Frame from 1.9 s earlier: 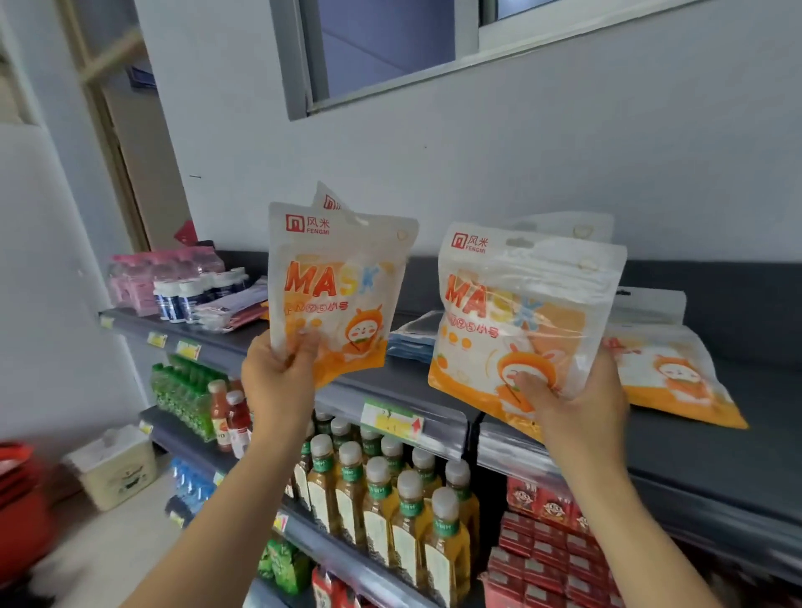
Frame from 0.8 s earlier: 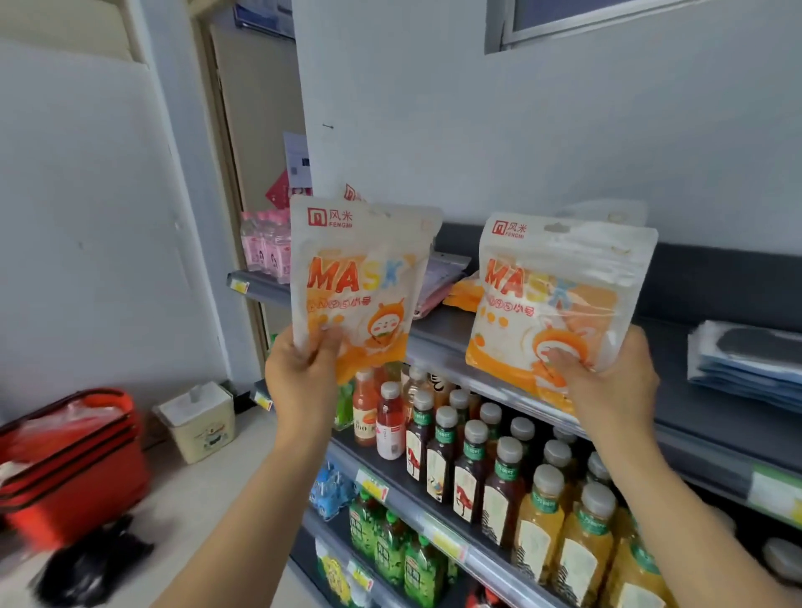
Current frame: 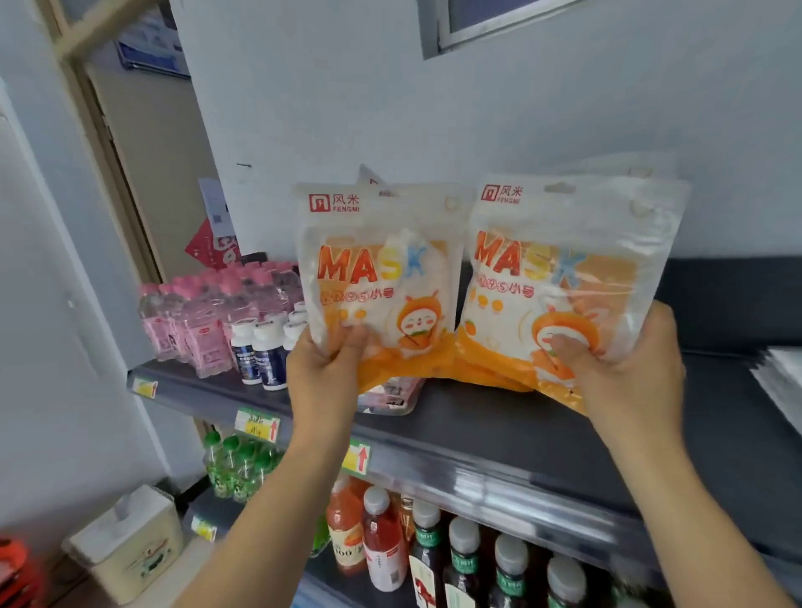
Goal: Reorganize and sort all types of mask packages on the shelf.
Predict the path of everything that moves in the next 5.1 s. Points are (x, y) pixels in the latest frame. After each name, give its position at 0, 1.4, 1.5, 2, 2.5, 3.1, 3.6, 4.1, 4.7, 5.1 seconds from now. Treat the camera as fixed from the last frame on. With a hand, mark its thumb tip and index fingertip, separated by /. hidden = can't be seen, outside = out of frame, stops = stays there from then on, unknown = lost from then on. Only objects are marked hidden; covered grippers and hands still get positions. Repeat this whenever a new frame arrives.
orange and white mask packs: (380, 278) (504, 371) (506, 380) (509, 393) (487, 385) (492, 396) (426, 358) hidden hidden hidden
orange and white mask packs: (566, 286) (740, 354) (733, 359) (619, 335) (603, 304) (542, 311) (542, 388) (513, 387) (502, 382) (498, 379)
left hand: (361, 322)/(360, 315) (486, 380)/(478, 327) (505, 397)/(494, 339) (502, 419)/(488, 356) (502, 414)/(506, 368) (486, 396)/(486, 362) (427, 366)/(442, 342) (470, 410)/(462, 347) (473, 418)/(471, 357) (477, 423)/(482, 382)
right hand: (553, 334)/(605, 296) (675, 383)/(756, 362) (675, 385)/(737, 362) (580, 344)/(589, 344) (556, 311)/(580, 312) (530, 313)/(530, 310) (533, 393)/(557, 369) (497, 386)/(517, 368) (494, 381)/(585, 341) (471, 399)/(505, 354)

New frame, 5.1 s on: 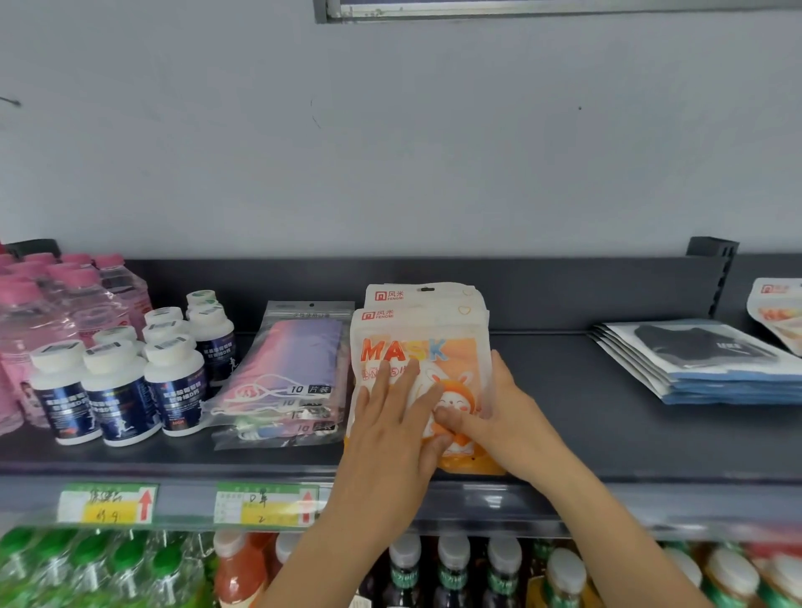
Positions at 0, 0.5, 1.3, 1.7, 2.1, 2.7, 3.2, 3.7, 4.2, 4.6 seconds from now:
orange and white mask packs: (779, 311) (779, 311) (779, 311) (779, 311) (779, 311) (785, 347) (750, 353) outside outside outside
left hand: (442, 431)/(437, 385) (451, 450)/(455, 423) outside outside outside outside outside outside outside outside
right hand: (432, 406)/(457, 353) (492, 417)/(513, 352) outside outside outside outside outside outside outside outside

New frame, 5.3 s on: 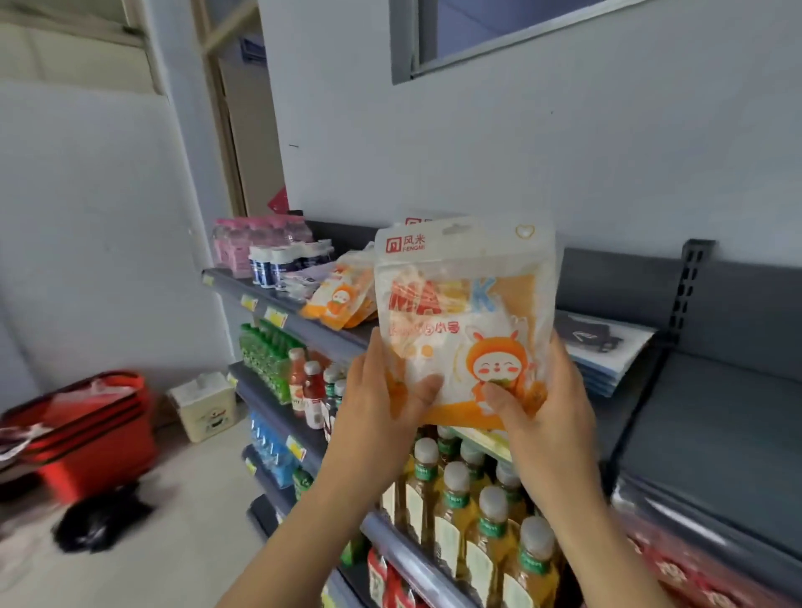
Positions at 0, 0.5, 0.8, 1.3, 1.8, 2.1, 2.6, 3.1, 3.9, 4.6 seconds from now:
orange and white mask packs: (466, 323) (276, 303) (256, 301) (325, 267) (330, 262) (327, 268) (320, 270) (322, 271) (317, 270) (323, 262)
left hand: (443, 375)/(404, 326) (265, 372)/(208, 300) (245, 363)/(204, 298) (309, 299)/(302, 260) (324, 298)/(333, 269) (320, 303)/(333, 287) (317, 314)/(326, 284) (313, 295)/(318, 259) (323, 312)/(331, 276) (325, 298)/(325, 239)
right hand: (481, 379)/(537, 319) (280, 345)/(321, 299) (258, 338)/(297, 297) (316, 289)/(353, 257) (319, 298)/(345, 259) (316, 286)/(354, 272) (316, 299)/(334, 278) (343, 252)/(394, 265) (322, 300)/(341, 246) (340, 225)/(371, 206)

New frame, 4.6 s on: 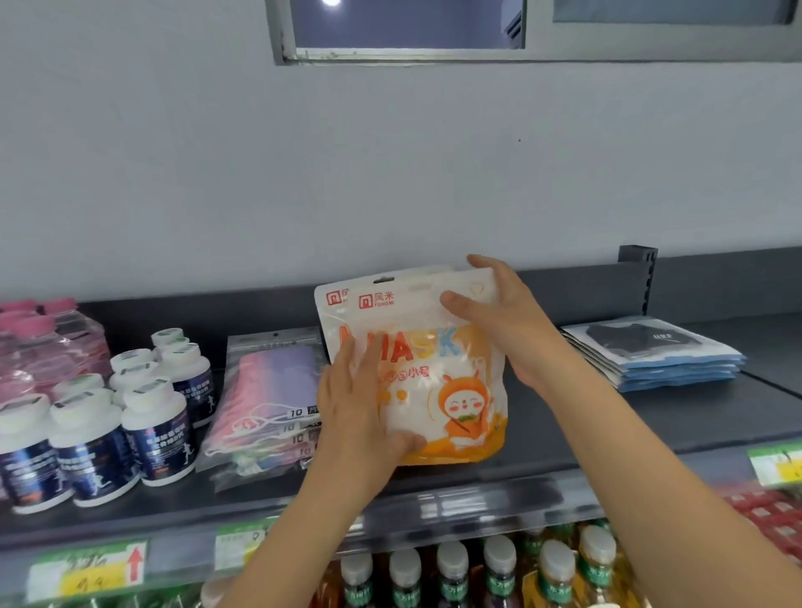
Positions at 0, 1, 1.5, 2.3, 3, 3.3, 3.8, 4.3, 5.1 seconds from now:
orange and white mask packs: (420, 367) (425, 384) (421, 379) (536, 356) stops
left hand: (427, 432)/(377, 325) (441, 468)/(406, 364) (468, 468)/(457, 406) outside outside outside outside outside outside
right hand: (440, 290)/(464, 251) (439, 423)/(506, 330) (490, 446)/(562, 358) outside outside outside outside outside outside

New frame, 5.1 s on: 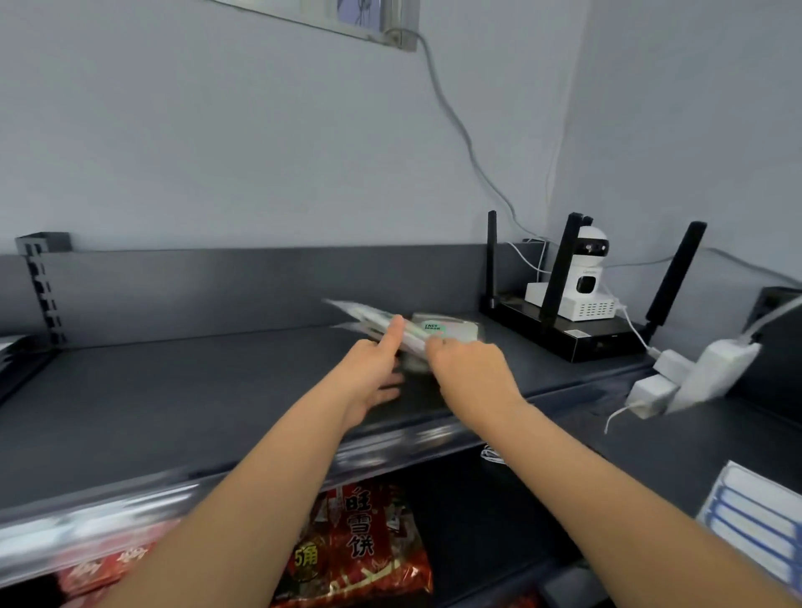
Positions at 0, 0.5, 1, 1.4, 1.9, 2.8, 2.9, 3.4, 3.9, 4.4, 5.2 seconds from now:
clear green-label face mask packs: (382, 328) (307, 324) (251, 328) (278, 341) (276, 310) (287, 304) (296, 303) (256, 275) outside hidden outside
clear green-label face mask packs: (447, 331) (437, 339) (436, 334) (352, 287) (257, 300) hidden hidden hidden hidden hidden hidden
left hand: (404, 318)/(410, 348) (312, 349)/(302, 322) (234, 350)/(218, 314) (258, 351)/(195, 299) (260, 337)/(201, 276) (258, 362)/(211, 319) (276, 383)/(244, 325) (190, 389)/(165, 324) outside unknown
right hand: (445, 361)/(435, 343) (405, 343)/(417, 320) (424, 355)/(433, 332) (389, 326)/(375, 283) (322, 408)/(288, 339) (317, 372)/(342, 305) (321, 371)/(347, 304) (285, 361)/(313, 287) outside unknown

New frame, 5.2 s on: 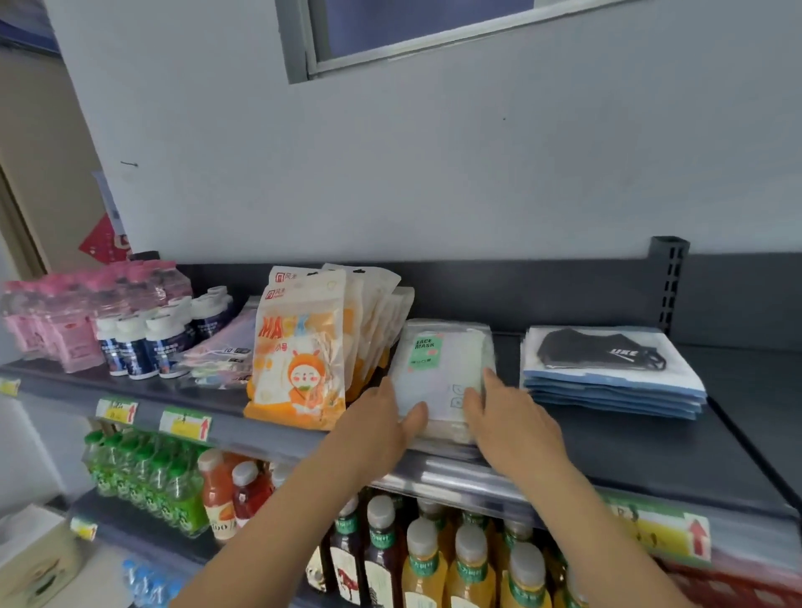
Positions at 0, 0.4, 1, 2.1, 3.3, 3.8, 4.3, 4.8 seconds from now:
orange and white mask packs: (301, 349) (301, 349) (339, 351) (352, 350) (362, 351) (357, 346) (357, 347) (365, 346)
clear green-label face mask packs: (441, 379) (442, 368) (413, 375) stops
left hand: (421, 405)/(405, 395) (423, 387)/(398, 370) (305, 375)/(286, 327) (248, 379)/(255, 334) (281, 351)/(285, 327) (282, 346)/(281, 326) (292, 360)/(284, 313) (291, 347)/(285, 324)
right hand: (470, 379)/(475, 368) (459, 379)/(469, 350) (285, 373)/(330, 318) (209, 360)/(227, 308) (275, 387)/(330, 319) (272, 381)/(335, 316) (260, 367)/(343, 314) (284, 346)/(327, 323)

